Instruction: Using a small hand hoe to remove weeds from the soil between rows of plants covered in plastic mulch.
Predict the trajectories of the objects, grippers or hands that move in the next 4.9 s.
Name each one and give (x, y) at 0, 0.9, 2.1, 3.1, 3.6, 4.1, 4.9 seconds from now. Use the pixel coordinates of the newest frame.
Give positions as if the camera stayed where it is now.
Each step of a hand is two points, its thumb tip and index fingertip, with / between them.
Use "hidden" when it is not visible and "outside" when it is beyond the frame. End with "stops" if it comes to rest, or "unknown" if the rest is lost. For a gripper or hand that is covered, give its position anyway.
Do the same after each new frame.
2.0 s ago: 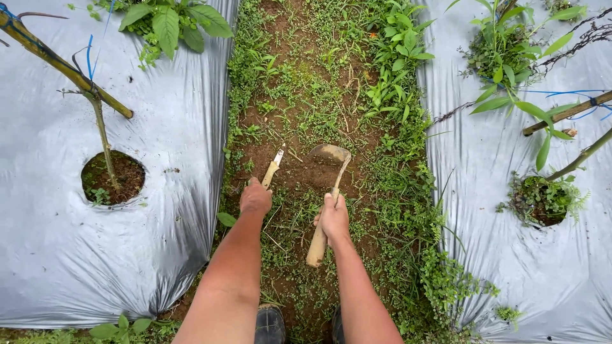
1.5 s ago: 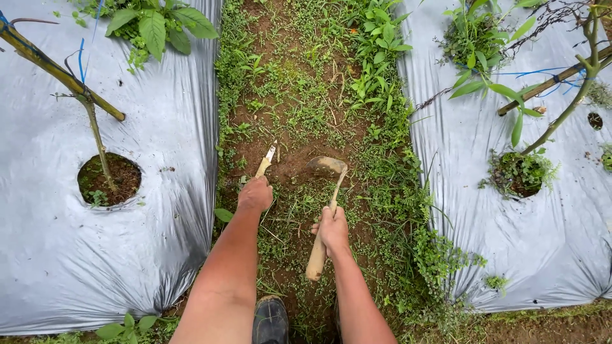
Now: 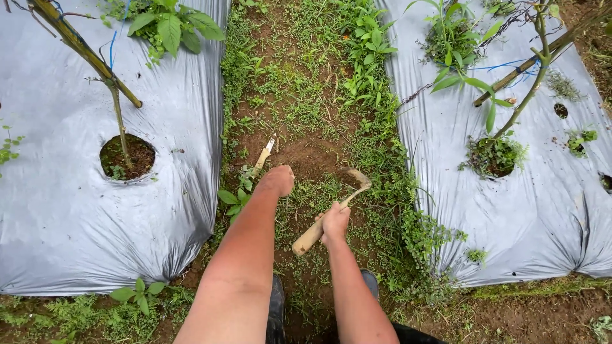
small hand hoe with wooden handle: (337, 209) (317, 218) (314, 226) (321, 247) (341, 256) (321, 249) (335, 233)
left hand: (290, 178)/(290, 180) (302, 175)/(301, 176) (296, 175)/(294, 177) (291, 193)/(289, 192) (265, 193)/(263, 192) (276, 194)/(275, 192) (284, 189)/(282, 185)
right hand: (337, 203)/(333, 207) (314, 213)/(309, 218) (311, 222)/(305, 228) (320, 241)/(317, 245) (343, 251)/(341, 254) (320, 245)/(316, 250) (337, 226)/(331, 230)

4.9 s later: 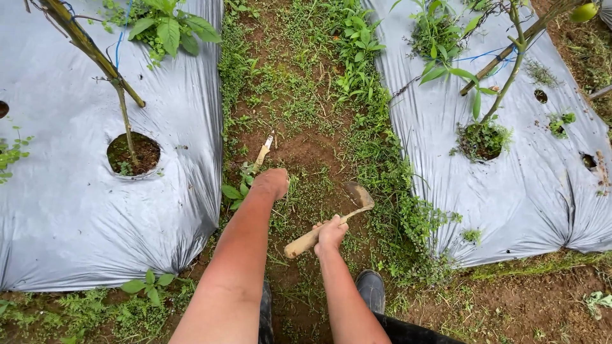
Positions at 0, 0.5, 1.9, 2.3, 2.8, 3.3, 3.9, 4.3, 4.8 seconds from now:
small hand hoe with wooden handle: (337, 222) (339, 214) (320, 206) (344, 190) (342, 187) (318, 191) (306, 199) (293, 199) (301, 181)
left hand: (286, 181)/(284, 178) (285, 182)/(286, 184) (252, 188)/(254, 186) (256, 190)/(256, 185) (267, 187)/(265, 185) (267, 185)/(265, 183) (253, 187)/(252, 194) (250, 182)/(246, 174) (255, 174)/(244, 171)
right hand: (338, 214)/(332, 219) (340, 208)/(337, 213) (317, 203)/(314, 208) (344, 183)/(341, 188) (342, 181)/(337, 185) (316, 187)/(311, 192) (302, 197)/(298, 201) (290, 200)/(287, 204) (298, 179)/(294, 183)

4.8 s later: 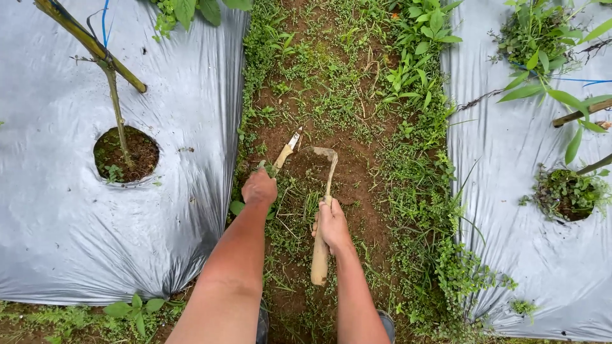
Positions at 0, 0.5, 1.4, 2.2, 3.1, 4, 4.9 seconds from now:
small hand hoe with wooden handle: (326, 205) (335, 194) (307, 240) (316, 243) (316, 250) (359, 258) (322, 274)
bunch of uprooted weeds: (292, 206) (292, 206) (292, 206) (292, 206) (292, 206) (292, 206) (304, 239)
left hand: (273, 179)/(261, 172) (271, 167)/(261, 161) (254, 185)/(252, 193) (274, 181)/(271, 190) (277, 185)/(278, 185) (294, 188)/(294, 188) (324, 215)/(323, 212)
right hand: (323, 204)/(317, 205) (332, 193)/(327, 192) (304, 242)/(301, 242) (314, 242)/(308, 243) (317, 247)/(308, 249) (364, 252)/(354, 253) (325, 268)/(315, 270)

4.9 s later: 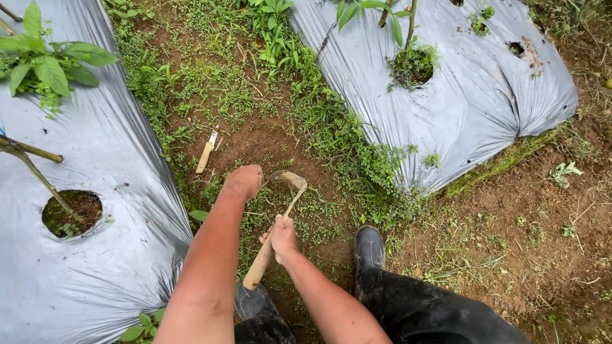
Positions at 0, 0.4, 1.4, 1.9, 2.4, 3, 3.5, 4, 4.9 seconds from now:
small hand hoe with wooden handle: (282, 221) (300, 222) (301, 227) (279, 225) (265, 222) (266, 204) (258, 205) (266, 189) (257, 201)
bunch of uprooted weeds: (253, 203) (246, 203) (251, 203) (239, 199) (240, 199) (241, 188) (240, 192) (238, 192) (241, 205)
left hand: (258, 177)/(260, 177) (258, 184)/(260, 185) (265, 199)/(271, 194) (242, 201)/(246, 199) (241, 194)/(243, 193) (237, 190)/(239, 183) (240, 183)/(237, 174) (224, 179)/(226, 173) (201, 185)/(206, 183)
right hand: (281, 215)/(277, 221) (300, 217)/(298, 224) (297, 218)/(294, 228) (273, 219)/(271, 229) (259, 217)/(257, 226) (262, 197)/(260, 208) (254, 201)/(253, 210) (262, 184)/(260, 192) (256, 202)/(262, 212)

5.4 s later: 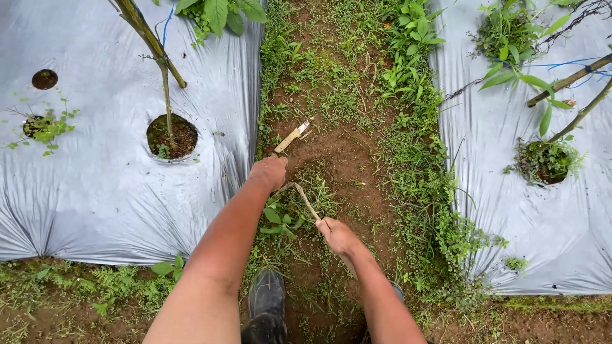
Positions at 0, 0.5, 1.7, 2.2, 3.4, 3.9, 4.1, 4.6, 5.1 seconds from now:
small hand hoe with wooden handle: (320, 223) (319, 221) (344, 179) (335, 226) (319, 247) (337, 235) (358, 234) (360, 234) (311, 246)
bunch of uprooted weeds: (296, 205) (299, 206) (309, 202) (308, 208) (297, 224) (300, 222) (301, 226) (296, 228) (276, 244)
left hand: (285, 171)/(286, 161) (284, 189)/(282, 182) (309, 192)/(300, 176) (311, 194)/(301, 178) (305, 193)/(300, 178) (300, 186)/(297, 175) (325, 201)/(316, 185) (311, 219)/(312, 208) (290, 258)/(284, 241)
right hand: (323, 220)/(321, 231) (319, 221)/(318, 233) (345, 172)/(336, 182) (333, 220)/(329, 234) (319, 240)/(313, 252) (338, 235)/(331, 241) (360, 231)/(349, 239) (363, 231)/(352, 239) (316, 240)/(307, 247)

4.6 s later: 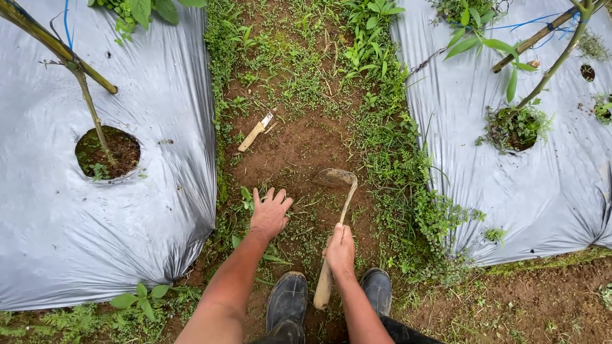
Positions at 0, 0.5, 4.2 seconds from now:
small hand hoe with wooden handle: (338, 229) (288, 250) (340, 120)
bunch of uprooted weeds: (274, 229) (254, 251) hidden
left hand: (287, 219)/(287, 207) (270, 265)/(261, 247) (241, 246)/(242, 253)
right hand: (342, 226)/(332, 236) (293, 242)/(285, 251) (343, 109)/(338, 123)

